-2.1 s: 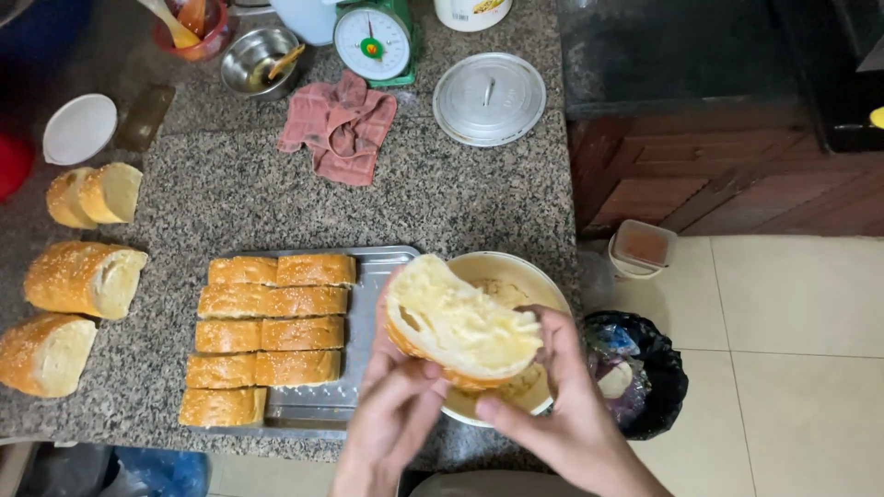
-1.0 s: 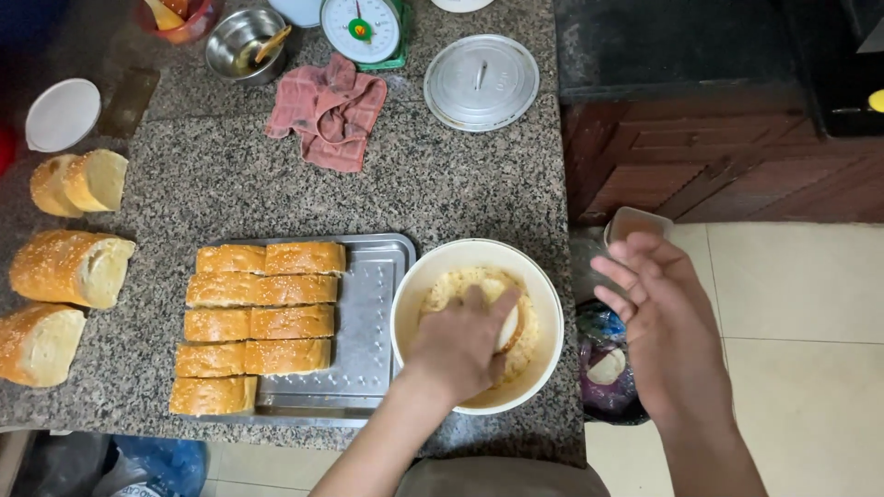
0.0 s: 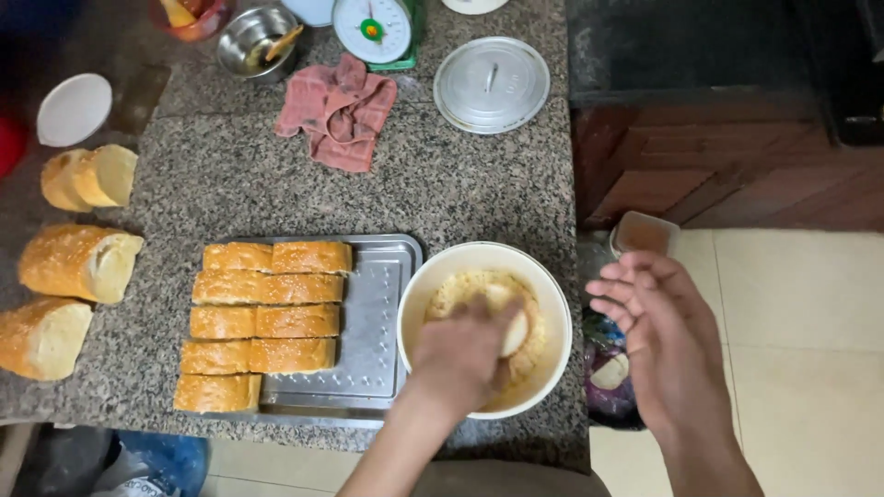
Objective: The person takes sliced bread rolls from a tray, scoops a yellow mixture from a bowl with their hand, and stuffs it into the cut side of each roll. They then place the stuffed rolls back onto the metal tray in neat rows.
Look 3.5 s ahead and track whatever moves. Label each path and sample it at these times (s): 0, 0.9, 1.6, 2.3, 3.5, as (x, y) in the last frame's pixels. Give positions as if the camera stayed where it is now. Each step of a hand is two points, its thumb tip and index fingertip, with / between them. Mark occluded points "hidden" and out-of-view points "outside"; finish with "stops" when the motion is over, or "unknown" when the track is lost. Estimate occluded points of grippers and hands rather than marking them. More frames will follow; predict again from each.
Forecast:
sesame bread slice: (508, 326) (429, 326) (430, 353) (414, 361) (288, 394)
left hand: (488, 367)/(522, 301) (405, 363)/(410, 259) (403, 385)/(417, 282) (390, 394)/(387, 288) (254, 427)/(257, 396)
right hand: (640, 278)/(621, 261) (528, 354)/(525, 341) (542, 314)/(542, 303) (496, 344)/(514, 303) (322, 391)/(329, 390)

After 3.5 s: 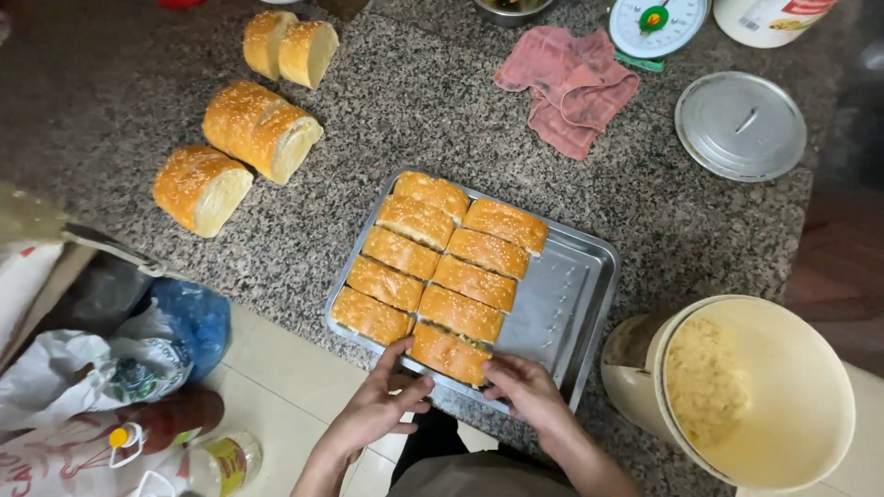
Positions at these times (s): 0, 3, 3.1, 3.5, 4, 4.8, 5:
sesame bread slice: (450, 353) hidden hidden hidden (552, 386) stops
sesame bread slice: (265, 43) outside (375, 50) (614, 270) (770, 401) (730, 400) (740, 391)
left hand: (431, 377)/(417, 342) outside outside (647, 268)/(654, 187) (789, 457)/(855, 376) (751, 456)/(779, 389) (772, 451)/(803, 358)

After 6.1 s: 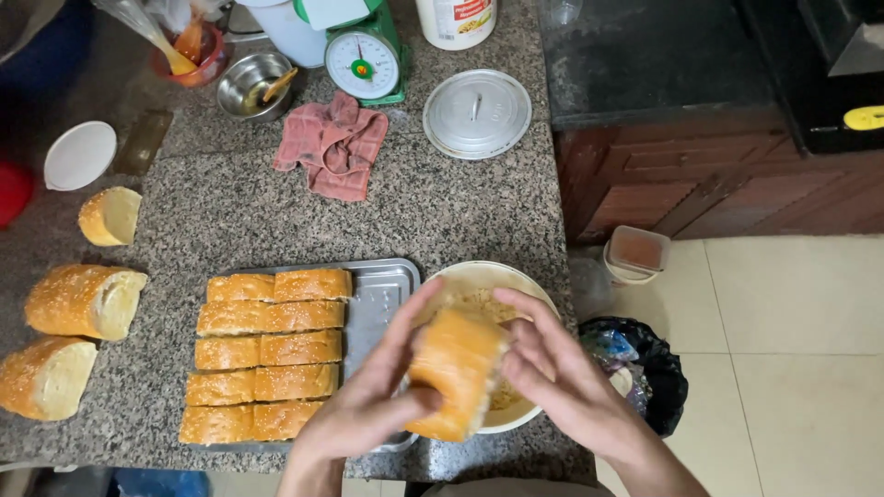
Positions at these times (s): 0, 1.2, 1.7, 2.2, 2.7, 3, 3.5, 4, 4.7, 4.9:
sesame bread slice: (454, 374) (480, 317) (489, 314) (496, 328) (440, 365) (450, 377) (442, 386) (459, 400) (453, 399) (432, 386)
left hand: (431, 406)/(437, 283) (483, 359)/(483, 288) (495, 358)/(487, 284) (494, 363)/(492, 296) (396, 395)/(409, 298) (418, 405)/(435, 314) (399, 410)/(418, 314) (424, 421)/(444, 328) (412, 422)/(432, 328) (389, 414)/(406, 315)
right hand: (506, 363)/(493, 300) (618, 307)/(632, 270) (615, 309)/(607, 281) (632, 304)/(622, 286) (496, 351)/(490, 294) (477, 375)/(471, 337) (514, 362)/(496, 336) (483, 376)/(477, 366) (602, 339)/(599, 329) (778, 336)/(784, 333)

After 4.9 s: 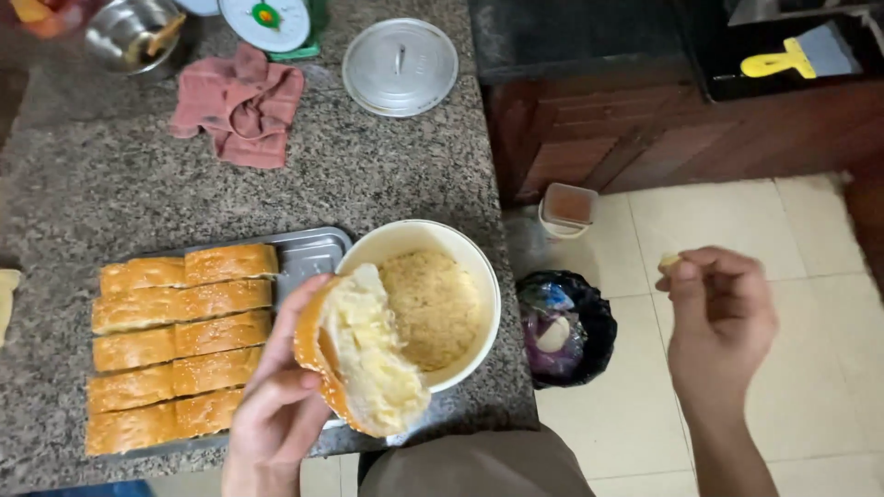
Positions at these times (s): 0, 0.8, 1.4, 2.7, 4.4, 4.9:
sesame bread slice: (359, 352) (308, 341) (133, 281) (304, 279) stops
left hand: (312, 387)/(326, 281) (258, 395)/(242, 280) (107, 344)/(38, 287) (325, 346)/(325, 328) outside outside
right hand: (684, 264)/(689, 260) (369, 383)/(337, 339) (222, 318)/(207, 247) (298, 246)/(317, 243) unknown

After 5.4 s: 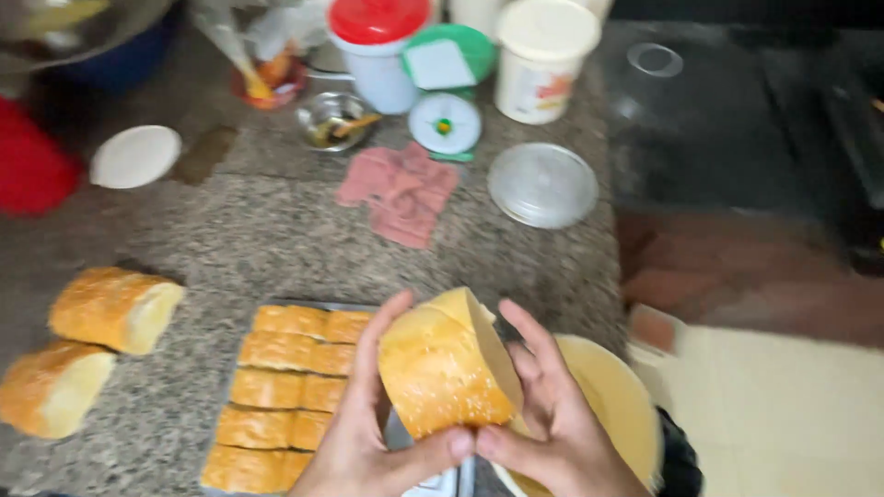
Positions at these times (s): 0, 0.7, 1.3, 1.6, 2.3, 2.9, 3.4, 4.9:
sesame bread slice: (449, 364) (615, 447) (610, 430) (579, 416) (584, 438) (605, 447) (579, 402) (559, 436)
left hand: (464, 439)/(411, 295) (603, 495)/(617, 414) (592, 483)/(606, 395) (555, 454)/(540, 340) (554, 464)/(545, 358) (568, 474)/(561, 365) (562, 427)/(579, 375) (520, 466)/(522, 367)
right hand: (480, 431)/(508, 304) (764, 397)/(738, 373) (745, 371)/(714, 358) (684, 405)/(663, 377) (631, 454)/(631, 439) (700, 393)/(699, 355) (734, 379)/(724, 360) (673, 428)/(665, 405)

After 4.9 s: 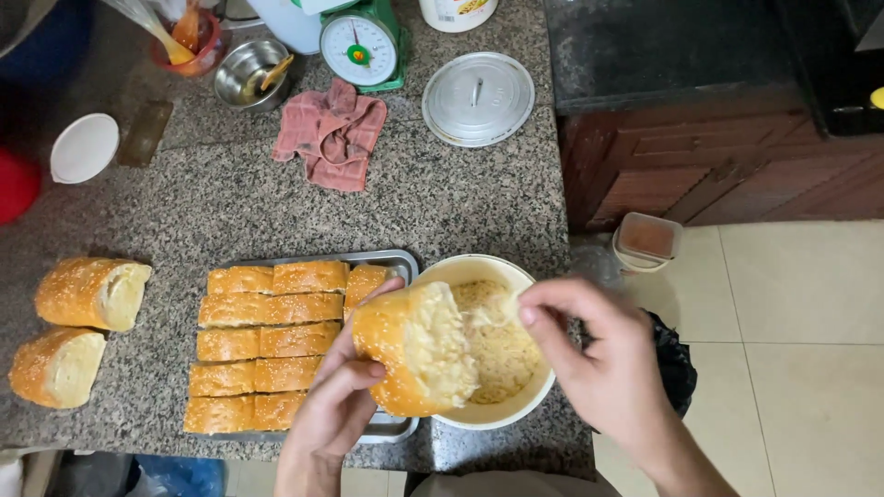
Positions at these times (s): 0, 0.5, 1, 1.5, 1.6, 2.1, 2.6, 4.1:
sesame bread slice: (414, 348) (427, 359) (435, 375) (490, 314) (480, 303) (483, 307) (488, 318) (423, 349)
left hand: (381, 379)/(401, 289) (392, 385)/(411, 294) (406, 398)/(414, 261) (458, 397)/(398, 247) (468, 373)/(394, 248) (479, 354)/(470, 281) (490, 351)/(481, 296) (381, 386)/(389, 298)
right hand: (523, 325)/(517, 304) (494, 333)/(489, 318) (503, 347)/(477, 281) (525, 369)/(560, 244) (508, 371)/(570, 242) (603, 279)/(615, 227) (617, 274)/(611, 243) (517, 343)/(506, 326)

